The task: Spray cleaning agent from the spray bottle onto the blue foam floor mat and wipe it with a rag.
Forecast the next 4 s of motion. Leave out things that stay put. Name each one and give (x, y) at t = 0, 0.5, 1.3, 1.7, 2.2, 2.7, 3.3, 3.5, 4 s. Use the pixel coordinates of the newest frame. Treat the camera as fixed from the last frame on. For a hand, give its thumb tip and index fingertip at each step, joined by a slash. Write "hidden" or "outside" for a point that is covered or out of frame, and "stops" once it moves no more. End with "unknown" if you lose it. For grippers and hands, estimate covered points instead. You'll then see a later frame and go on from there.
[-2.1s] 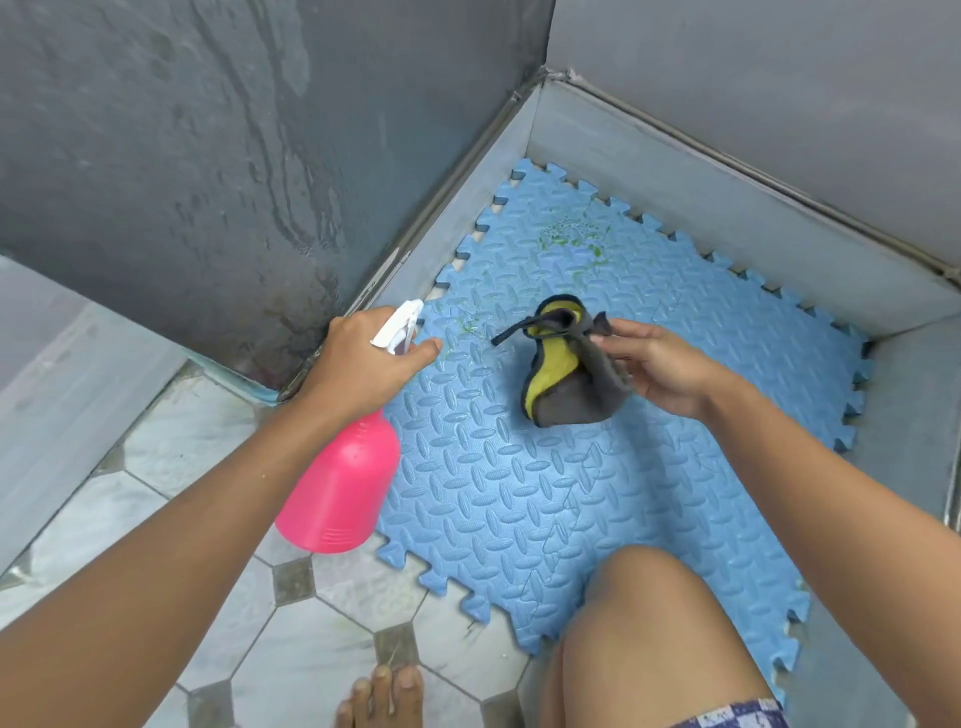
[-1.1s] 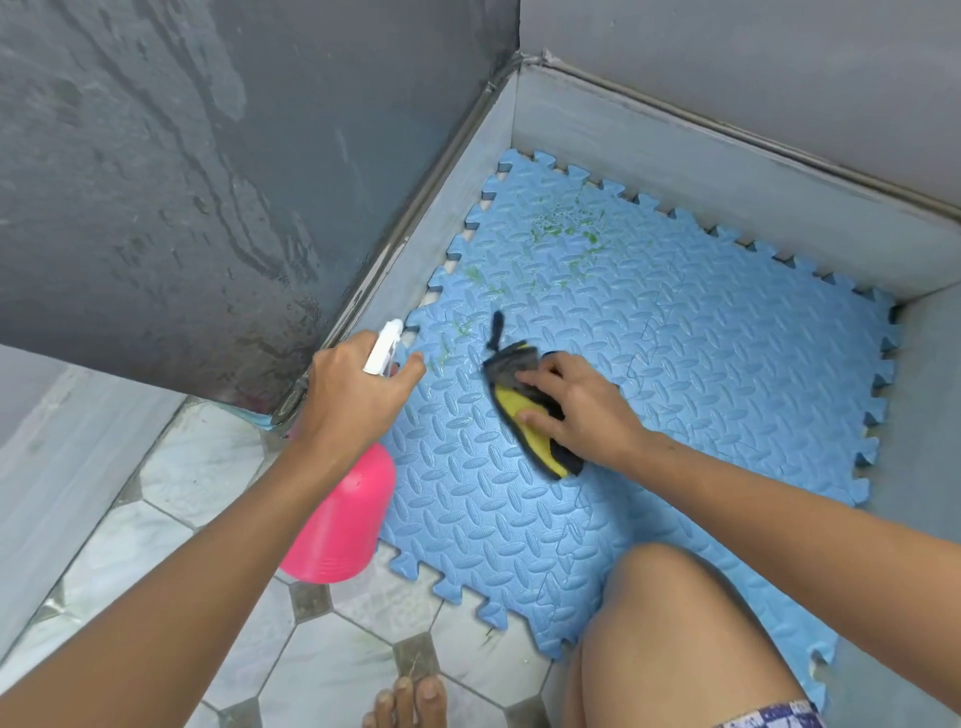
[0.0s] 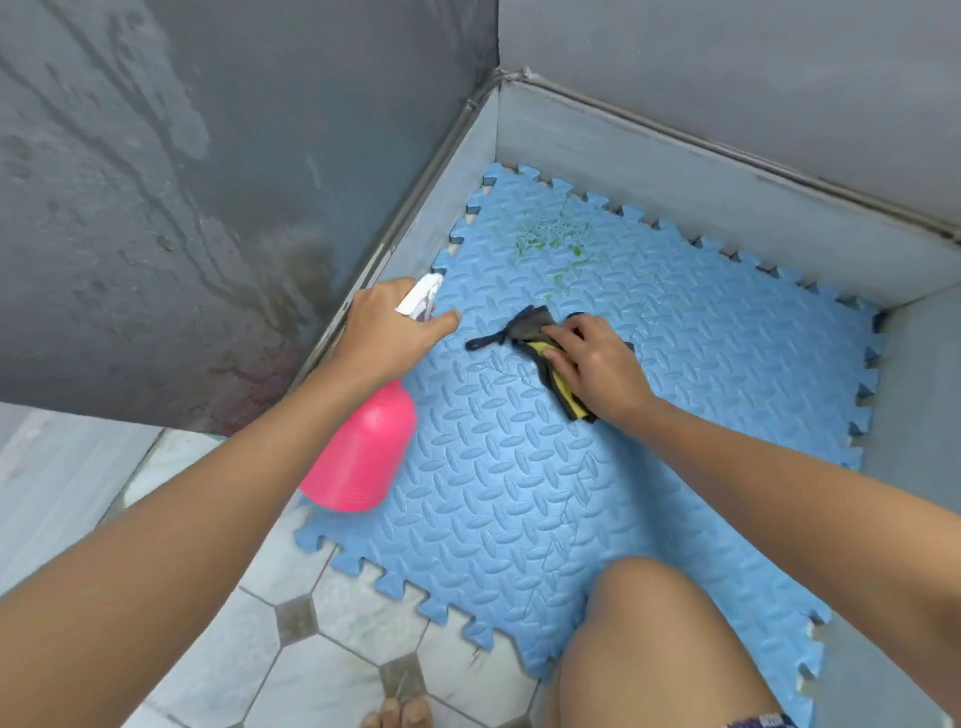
pink spray bottle with white trigger: (368, 431) (395, 382) (383, 383) (383, 383) (383, 387) (385, 385) (383, 384) (384, 384) (371, 431)
dark gray and yellow rag: (550, 357) (668, 297) (665, 274) (670, 278) (484, 204) (697, 280) (554, 295) (456, 384) (754, 311)
left hand: (455, 309)/(417, 325) (481, 259)/(442, 286) (455, 249)/(426, 273) (457, 250)/(424, 278) (450, 252)/(422, 274) (452, 255)/(434, 262) (449, 257)/(435, 266) (446, 257)/(429, 277) (464, 316)/(426, 334)
right hand: (550, 349)/(551, 330) (687, 284)/(698, 261) (676, 265)/(677, 250) (673, 270)/(687, 253) (486, 192)/(493, 181) (706, 274)/(709, 257) (553, 298)/(563, 278) (455, 385)/(449, 362) (765, 308)/(781, 299)

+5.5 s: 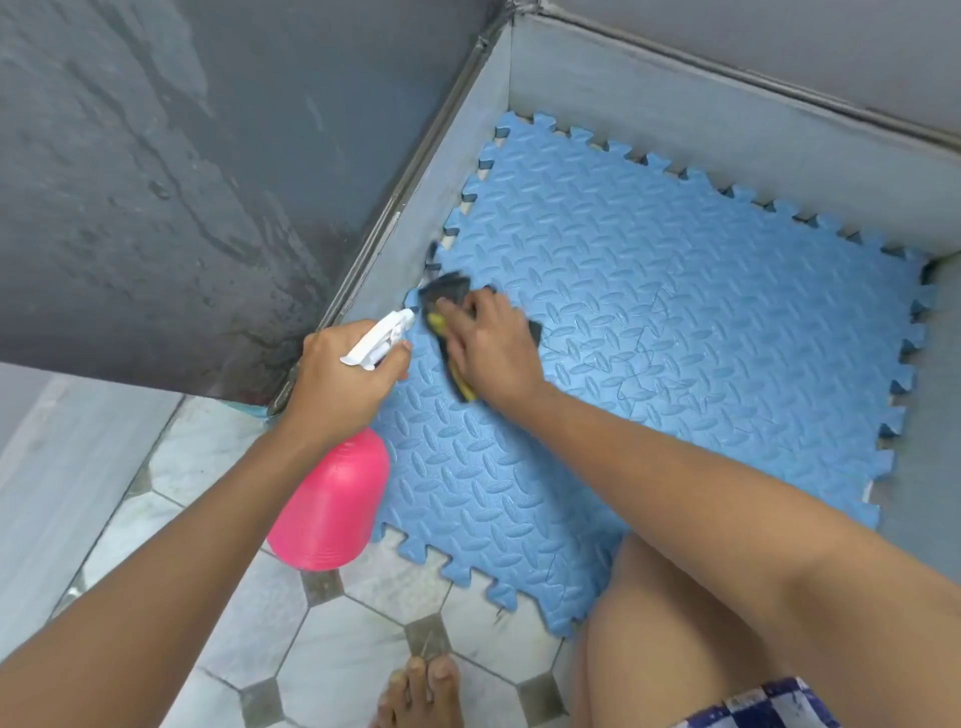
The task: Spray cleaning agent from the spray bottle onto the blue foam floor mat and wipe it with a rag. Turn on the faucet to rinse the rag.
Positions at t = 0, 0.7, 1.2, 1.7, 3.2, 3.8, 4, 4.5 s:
pink spray bottle with white trigger: (335, 483) (436, 341) (422, 347) (420, 377) (226, 590) (137, 481) (160, 472) (139, 450)
dark gray and yellow rag: (452, 327) (874, 278) (525, 229) (829, 280) (407, 389) (411, 389) (414, 389) (431, 376)
left hand: (399, 341)/(398, 365) (538, 222)/(500, 235) (507, 214)/(475, 229) (521, 260)/(493, 272) (303, 466)/(299, 456) (98, 413)/(88, 427) (131, 435)/(96, 417) (244, 431)/(200, 478)
right hand: (454, 332)/(451, 304) (882, 284)/(907, 281) (524, 226)/(525, 214) (840, 273)/(850, 269) (412, 395)/(400, 368) (413, 388)/(405, 358) (411, 387)/(401, 356) (421, 339)/(400, 313)

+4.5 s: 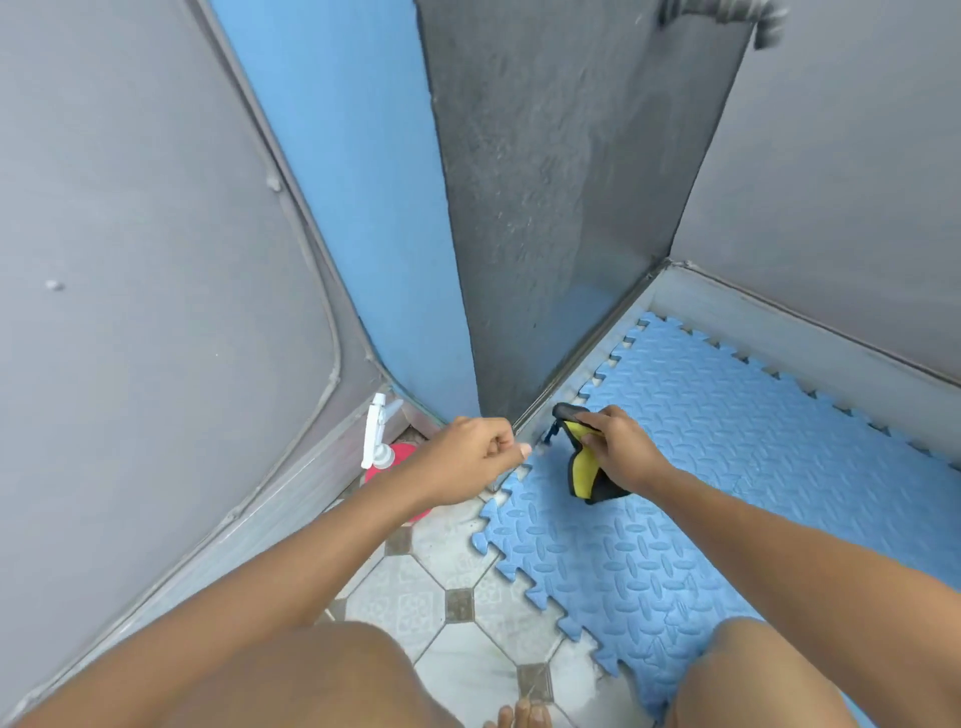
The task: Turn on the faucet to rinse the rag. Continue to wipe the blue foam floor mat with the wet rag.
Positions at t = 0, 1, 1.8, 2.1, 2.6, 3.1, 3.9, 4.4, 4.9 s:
dark gray and yellow rag: (587, 462) (819, 195) (812, 198) (801, 212) (797, 211) (788, 231) (745, 442) (652, 443) (884, 488)
faucet with blue handle: (724, 12) (709, 33) (702, 36) (696, 45) (685, 52) (664, 69) (609, 9) hidden hidden
left hand: (526, 443)/(496, 462) outside outside outside outside outside (620, 405)/(599, 399) (590, 456)/(580, 435) (591, 455)/(592, 437)
right hand: (588, 435)/(574, 416) (848, 125)/(818, 112) (848, 131)/(823, 121) (832, 150)/(812, 137) (828, 149)/(806, 136) (816, 173)/(795, 160) (758, 415)/(745, 411) (645, 449)/(650, 432) (897, 471)/(918, 475)

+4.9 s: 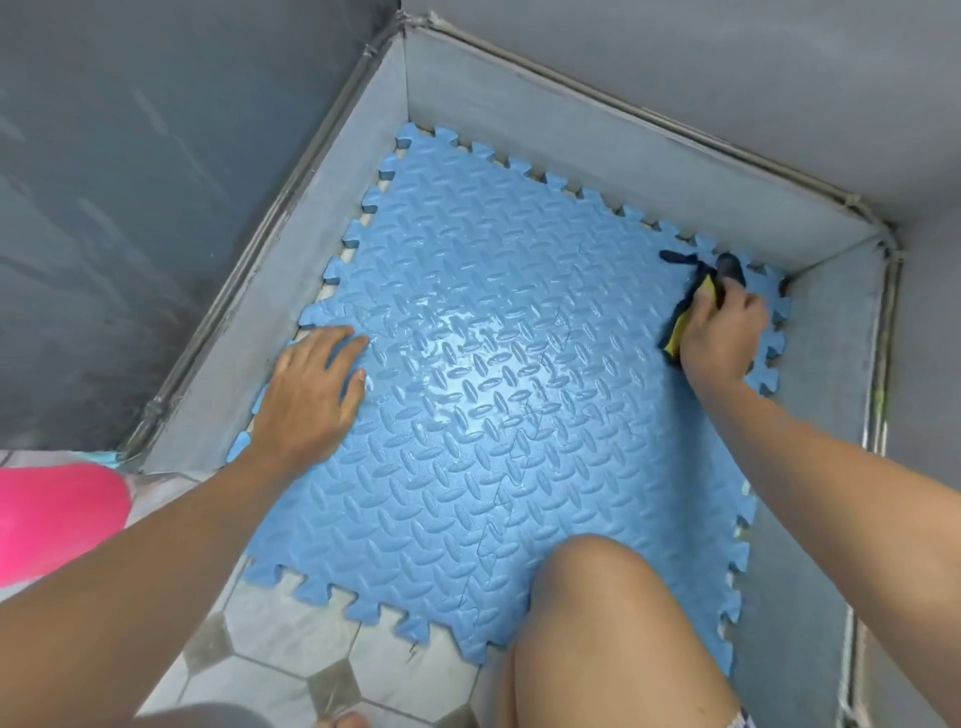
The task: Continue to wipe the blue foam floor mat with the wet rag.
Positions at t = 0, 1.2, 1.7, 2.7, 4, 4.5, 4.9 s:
dark gray and yellow rag: (692, 311) (677, 277) (426, 335) (459, 405) (736, 273) (406, 228) (682, 281)
right hand: (705, 291)/(723, 287) (683, 258)/(693, 257) (428, 339)/(426, 315) (476, 418)/(461, 396) (745, 277)/(762, 279) (407, 221)/(409, 204) (698, 267)/(718, 263)

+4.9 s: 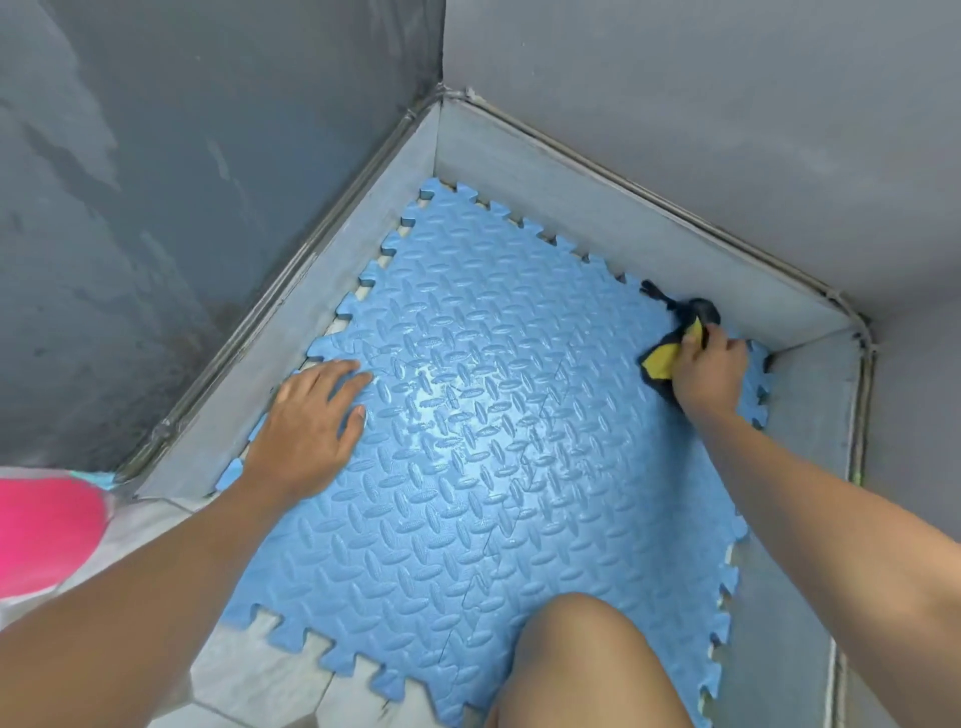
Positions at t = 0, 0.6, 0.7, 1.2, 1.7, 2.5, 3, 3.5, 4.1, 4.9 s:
dark gray and yellow rag: (674, 347) (324, 483) (402, 481) (415, 381) (520, 443) (702, 494) (480, 702) (578, 607) (645, 508) (663, 497)
left hand: (359, 407)/(364, 377) (263, 529)/(254, 499) (243, 547)/(225, 512) (216, 583)/(209, 534) (211, 558)/(202, 523) (372, 471)/(364, 423) stops
right hand: (691, 336)/(708, 334) (353, 488)/(327, 459) (419, 476)/(391, 448) (434, 412)/(426, 370) (547, 453)/(521, 410) (716, 493)/(722, 462) (522, 691)/(482, 686) (604, 629)/(575, 606) (648, 505)/(650, 476) (654, 484)/(671, 463)

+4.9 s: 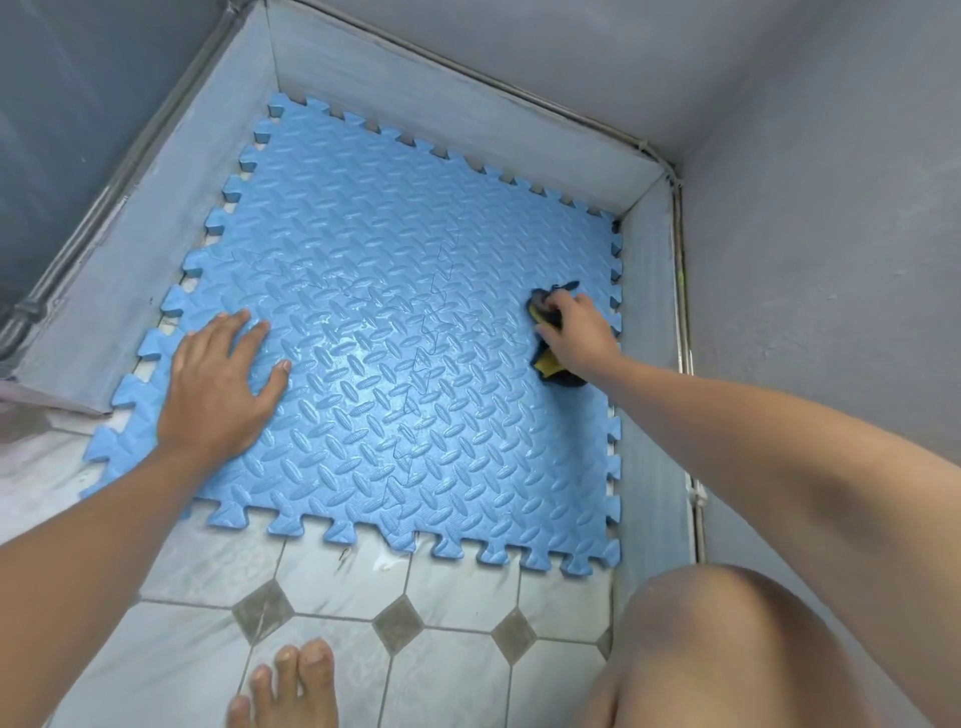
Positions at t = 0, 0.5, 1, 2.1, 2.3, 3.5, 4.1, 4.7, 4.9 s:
dark gray and yellow rag: (550, 336) (384, 256) (480, 250) (485, 249) (319, 342) (421, 289) (382, 471) (436, 438) (450, 471)
left hand: (283, 364)/(259, 329) (283, 364)/(260, 328) (283, 362)/(260, 326) (285, 359)/(261, 324) (246, 393)/(223, 369) (182, 427)/(164, 414) (248, 375)/(230, 340) stops
right hand: (540, 326)/(551, 308) (404, 261)/(391, 245) (482, 248)/(486, 227) (493, 270)/(492, 239) (341, 365)/(318, 333) (434, 298)/(419, 266) (413, 466)/(381, 460) (457, 457)/(432, 434) (474, 472)/(449, 460)

